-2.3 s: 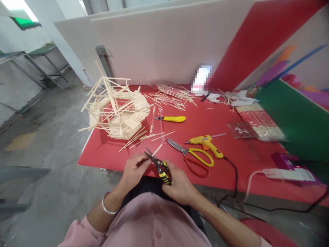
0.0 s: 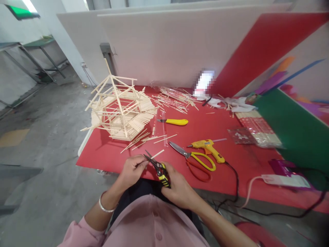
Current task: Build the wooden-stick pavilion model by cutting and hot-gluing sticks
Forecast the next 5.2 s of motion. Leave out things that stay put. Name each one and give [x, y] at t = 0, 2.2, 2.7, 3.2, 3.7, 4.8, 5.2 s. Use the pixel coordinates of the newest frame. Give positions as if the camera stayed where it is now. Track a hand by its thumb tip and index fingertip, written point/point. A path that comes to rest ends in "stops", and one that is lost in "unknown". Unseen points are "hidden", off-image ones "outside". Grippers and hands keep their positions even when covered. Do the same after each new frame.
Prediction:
black and yellow cutting pliers: [161, 172] hidden [174, 166] [174, 181] [155, 159] [160, 164] [160, 164]
yellow hot glue gun: [208, 148] [208, 148] [208, 148] [208, 148] [208, 148] [208, 148] [212, 140]
thin wooden stick: [151, 159] [161, 136] [159, 140] [143, 141] [146, 147] [151, 145] [145, 143]
left hand: [147, 160]/[151, 167] [159, 137]/[162, 138] [158, 142]/[159, 132] [148, 142]/[148, 142] [147, 148]/[147, 144] [153, 146]/[152, 143] [148, 143]/[148, 142]

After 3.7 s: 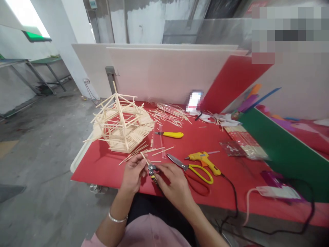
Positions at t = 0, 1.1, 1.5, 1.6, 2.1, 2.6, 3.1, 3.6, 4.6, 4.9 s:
black and yellow cutting pliers: [153, 173] [158, 179] stops
yellow hot glue gun: [204, 161] [204, 161] [207, 153] [214, 146] [161, 129] [148, 129] stops
thin wooden stick: [145, 159] [151, 157] [145, 154] [142, 152] [127, 147] stops
left hand: [147, 159]/[147, 156] [153, 157]/[151, 155] [148, 155]/[147, 153] [146, 153]/[145, 152] [138, 148]/[137, 150] [137, 144]/[137, 147] [136, 143]/[136, 146] stops
right hand: [157, 174]/[155, 167] [204, 165]/[202, 159] [209, 161]/[210, 162] [209, 158]/[212, 160] [156, 137]/[167, 134] [150, 136]/[155, 128] stops

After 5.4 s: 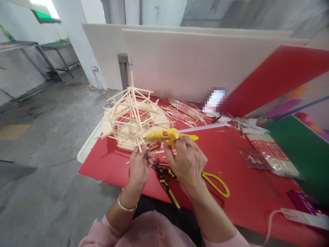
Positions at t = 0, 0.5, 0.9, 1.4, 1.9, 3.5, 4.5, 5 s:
yellow hot glue gun: [166, 136] [168, 140] [166, 136] [160, 132] [175, 136] [226, 161] [227, 165] [227, 165]
left hand: [147, 145]/[145, 149] [148, 145]/[145, 149] [147, 145]/[145, 149] [148, 145]/[146, 149] [150, 143]/[147, 147] [154, 159]/[151, 161] [144, 163]/[143, 162] [167, 188]/[172, 184]
right hand: [170, 143]/[174, 134] [173, 146]/[176, 137] [171, 144]/[174, 135] [167, 140]/[170, 130] [175, 144]/[182, 135] [222, 167]/[221, 167] [175, 167]/[173, 169] [168, 164]/[169, 166]

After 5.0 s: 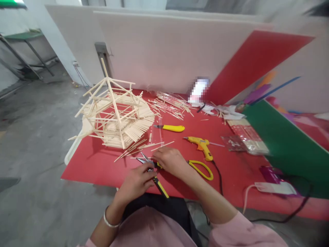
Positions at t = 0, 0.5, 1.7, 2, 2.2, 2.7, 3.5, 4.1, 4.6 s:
thin wooden stick: hidden hidden [160, 170] [155, 166] [152, 167] [142, 158] [136, 121] [143, 126] [140, 156]
left hand: [155, 180]/[160, 175] [157, 167]/[161, 164] [167, 180]/[164, 181] [162, 183]/[160, 185] [155, 181]/[155, 183] [147, 169]/[150, 169] [142, 162]/[146, 166] [143, 161]/[146, 165] [144, 159]/[147, 155]
right hand: [156, 157]/[157, 159] [178, 122]/[175, 123] [157, 164]/[155, 162] [208, 135]/[196, 128] [161, 186]/[161, 189] [154, 178]/[150, 170] [138, 118]/[135, 118] [146, 130]/[143, 130] [151, 174]/[148, 175]

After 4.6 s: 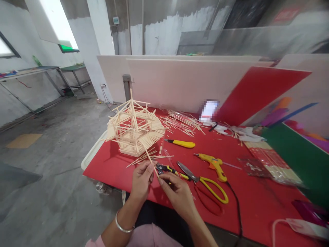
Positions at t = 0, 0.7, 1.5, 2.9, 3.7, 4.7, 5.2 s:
thin wooden stick: [151, 161] [149, 159] [149, 156] [150, 155] [150, 155] [166, 175] [154, 177]
left hand: [154, 163]/[157, 162] [150, 157]/[154, 160] [149, 152]/[152, 155] [148, 151]/[151, 151] [149, 151]/[151, 151] [167, 171]/[168, 173] [156, 173]/[156, 175]
right hand: [160, 179]/[157, 181] [158, 176]/[155, 172] [158, 169]/[155, 166] [160, 167]/[157, 164] [160, 167]/[157, 164] [202, 194]/[202, 181] [167, 190]/[166, 176]

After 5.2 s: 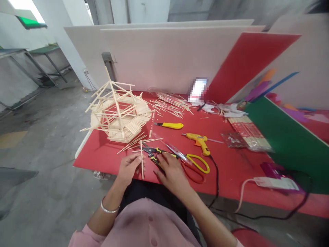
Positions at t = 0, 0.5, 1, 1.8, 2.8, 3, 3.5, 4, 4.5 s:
black and yellow cutting pliers: [155, 155] [151, 157] [159, 173] [160, 173] [161, 172] [162, 171] [161, 170] [164, 170] [167, 165]
thin wooden stick: [142, 160] [136, 160] [142, 160] [150, 159] [152, 158] [152, 158] [151, 157] [149, 155] [150, 149]
left hand: [144, 156]/[145, 158] [136, 156]/[139, 159] [143, 156]/[145, 160] [146, 162]/[150, 165] [148, 162]/[150, 167] [150, 161]/[150, 167] [150, 159]/[148, 166] [147, 156]/[150, 160] [151, 151]/[144, 133]
right hand: [156, 169]/[156, 157] [158, 167]/[162, 152] [174, 182]/[159, 165] [166, 190]/[159, 160] [169, 189]/[159, 163] [167, 187]/[159, 162] [167, 188]/[158, 164] [173, 188]/[155, 172] [180, 179]/[159, 172]

